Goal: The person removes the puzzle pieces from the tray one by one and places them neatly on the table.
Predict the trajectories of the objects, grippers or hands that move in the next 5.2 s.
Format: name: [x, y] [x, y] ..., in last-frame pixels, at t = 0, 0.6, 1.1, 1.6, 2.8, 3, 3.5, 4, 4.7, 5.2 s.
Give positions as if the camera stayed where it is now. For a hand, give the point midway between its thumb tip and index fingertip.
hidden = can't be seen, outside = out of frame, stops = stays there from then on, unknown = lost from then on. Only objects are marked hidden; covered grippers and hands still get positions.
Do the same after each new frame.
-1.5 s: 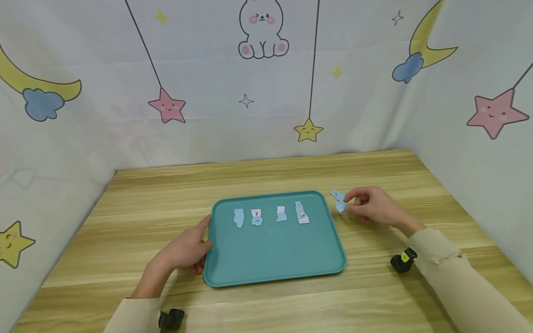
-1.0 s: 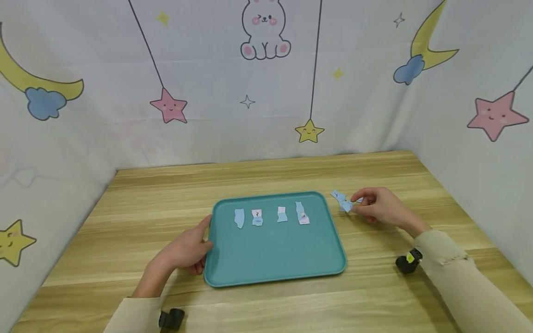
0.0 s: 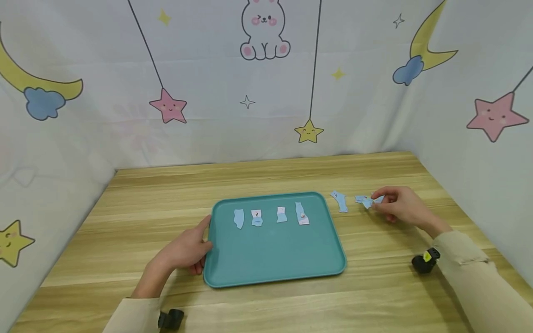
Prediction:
small blue puzzle piece: [367, 203] [388, 199] [393, 199] stops
right hand: [365, 202] [384, 199] [389, 199] [391, 199] [328, 195] [315, 199] [300, 209] stops

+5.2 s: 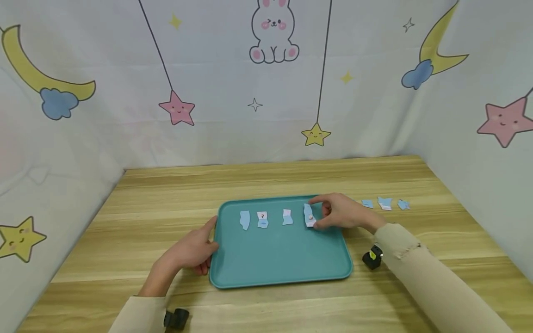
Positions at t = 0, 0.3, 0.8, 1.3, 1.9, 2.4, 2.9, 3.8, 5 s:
long blue and white puzzle piece: [309, 216] [314, 214] [328, 213] [343, 215] [356, 228] [359, 239] [359, 240] [358, 246] [358, 246]
right hand: [306, 214] [310, 213] [324, 212] [339, 214] [352, 225] [354, 235] [354, 236] [348, 221] [320, 216]

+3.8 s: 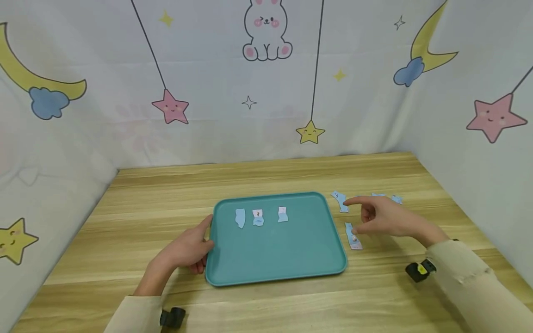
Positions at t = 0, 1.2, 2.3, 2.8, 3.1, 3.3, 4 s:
right hand: [342, 217] [315, 212] [283, 215] [279, 216] [277, 217] [276, 217] [281, 217]

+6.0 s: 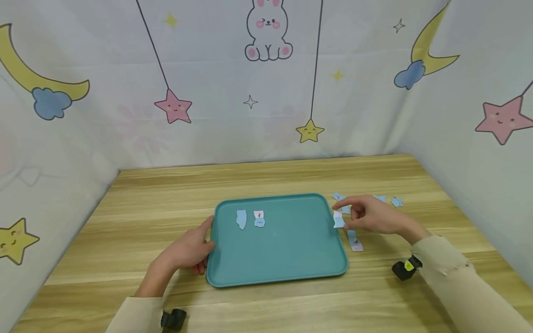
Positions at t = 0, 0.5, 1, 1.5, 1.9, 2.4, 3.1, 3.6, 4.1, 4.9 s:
short blue and white puzzle piece: [338, 219] [354, 223] [366, 229] [373, 235] stops
right hand: [333, 217] [348, 221] [359, 227] [365, 231] [365, 232] [358, 222] [328, 207] [308, 205] [291, 205] [270, 213]

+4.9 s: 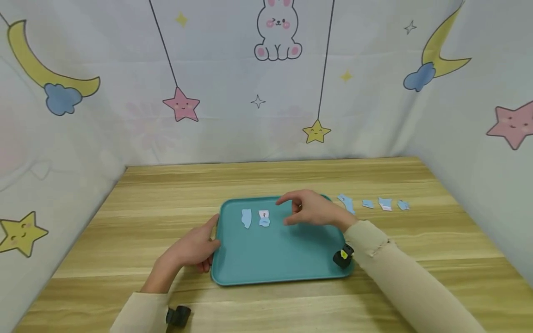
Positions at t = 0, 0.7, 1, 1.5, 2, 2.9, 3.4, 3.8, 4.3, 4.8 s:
blue and white puzzle piece with red mark: [264, 218] [264, 218] [264, 218] [263, 219] [263, 219] [275, 217] [287, 217] [296, 218] [309, 218] [319, 220]
right hand: [276, 213] [266, 217] [263, 218] [258, 217] [258, 218] [270, 216] [281, 216] [290, 216] [303, 215] [312, 219]

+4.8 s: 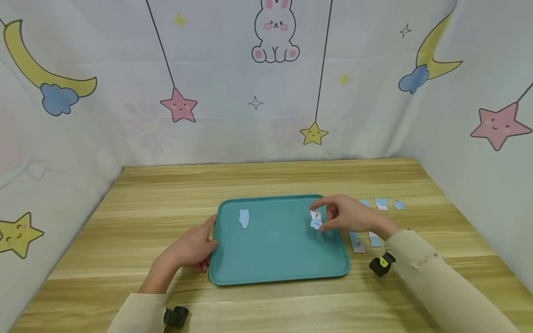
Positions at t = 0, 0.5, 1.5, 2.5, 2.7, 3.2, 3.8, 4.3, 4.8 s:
blue and white puzzle piece with red mark: [316, 220] [323, 221] [349, 221] [381, 224] [385, 226] [393, 233] stops
right hand: [309, 219] [316, 219] [341, 219] [373, 222] [377, 223] [383, 229] [383, 230] [369, 214] [338, 205]

